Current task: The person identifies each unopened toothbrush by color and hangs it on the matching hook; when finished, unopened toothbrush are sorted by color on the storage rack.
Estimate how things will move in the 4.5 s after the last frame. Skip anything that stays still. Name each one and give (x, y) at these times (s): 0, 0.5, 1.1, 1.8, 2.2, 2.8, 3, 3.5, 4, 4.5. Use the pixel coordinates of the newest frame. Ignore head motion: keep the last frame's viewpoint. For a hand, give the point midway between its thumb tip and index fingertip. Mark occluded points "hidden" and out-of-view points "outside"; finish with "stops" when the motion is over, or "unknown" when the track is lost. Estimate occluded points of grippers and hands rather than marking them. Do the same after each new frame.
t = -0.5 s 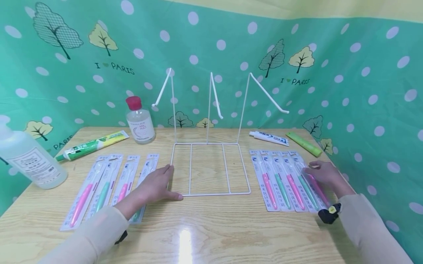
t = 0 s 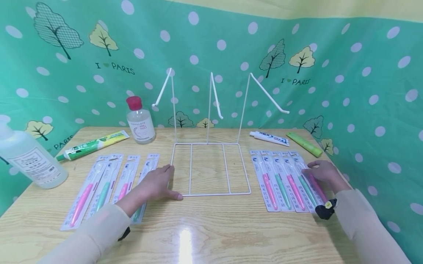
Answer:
packaged pink toothbrush: (313, 183) (314, 181) (314, 165) (303, 151) (300, 150) (279, 144) (278, 144) (268, 141) (256, 123) (249, 111)
right hand: (305, 170) (308, 169) (312, 151) (310, 142) (304, 145) (283, 140) (282, 140) (270, 131) (258, 113) (250, 103)

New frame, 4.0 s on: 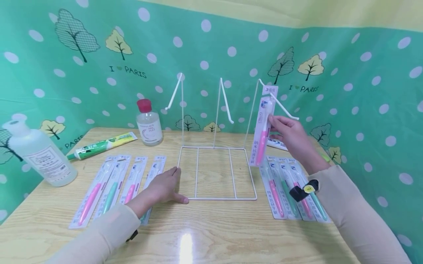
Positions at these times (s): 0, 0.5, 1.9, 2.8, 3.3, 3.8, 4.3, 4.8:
packaged pink toothbrush: (264, 128) (256, 117) (255, 106) stops
packaged green toothbrush: (314, 198) (314, 198) (314, 198) (314, 198) (310, 189) (313, 189) (314, 189) (317, 186)
right hand: (267, 118) (259, 107) (297, 130) (307, 175) (304, 180) (307, 181) (307, 179) (308, 175)

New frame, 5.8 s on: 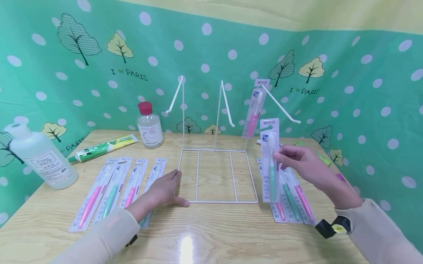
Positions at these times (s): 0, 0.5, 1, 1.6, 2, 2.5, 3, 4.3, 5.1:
packaged green toothbrush: (271, 161) (250, 159) (235, 164) (222, 144) (221, 126) (218, 115) (218, 110) stops
right hand: (273, 157) (255, 155) (239, 157) (224, 136) (222, 118) (219, 107) (220, 109) (284, 151) (297, 181)

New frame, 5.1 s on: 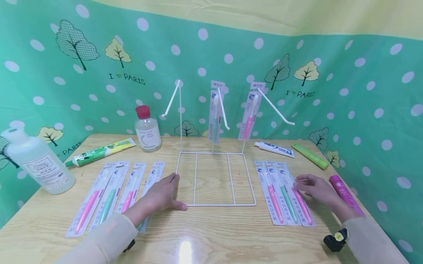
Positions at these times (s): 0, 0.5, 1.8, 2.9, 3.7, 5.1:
packaged pink toothbrush: (297, 194) (300, 195) (305, 195) (309, 158) (291, 161) (254, 121)
right hand: (295, 183) (294, 186) (298, 186) (312, 155) (294, 158) (255, 116)

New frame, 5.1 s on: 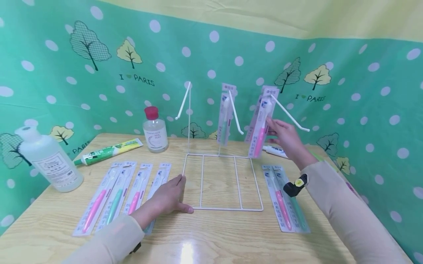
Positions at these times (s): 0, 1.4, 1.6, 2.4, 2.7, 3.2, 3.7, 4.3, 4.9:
packaged green toothbrush: (293, 202) (293, 202) (293, 202) (293, 202) (296, 200) (301, 202) (301, 201) (307, 201) (303, 181)
right hand: (265, 119) (301, 140) (307, 154) (298, 188) (290, 190) (293, 191) (292, 192) (297, 190) (301, 171)

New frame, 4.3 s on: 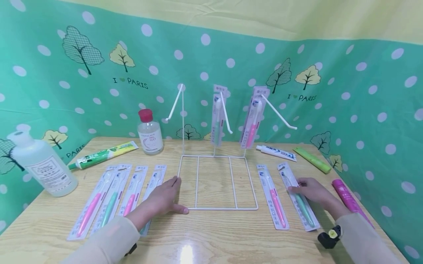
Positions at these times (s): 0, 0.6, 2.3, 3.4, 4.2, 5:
packaged green toothbrush: (299, 198) (294, 178) (232, 167) (219, 129) (217, 122) (218, 120)
right hand: (290, 188) (293, 169) (234, 164) (219, 125) (220, 125) (267, 166)

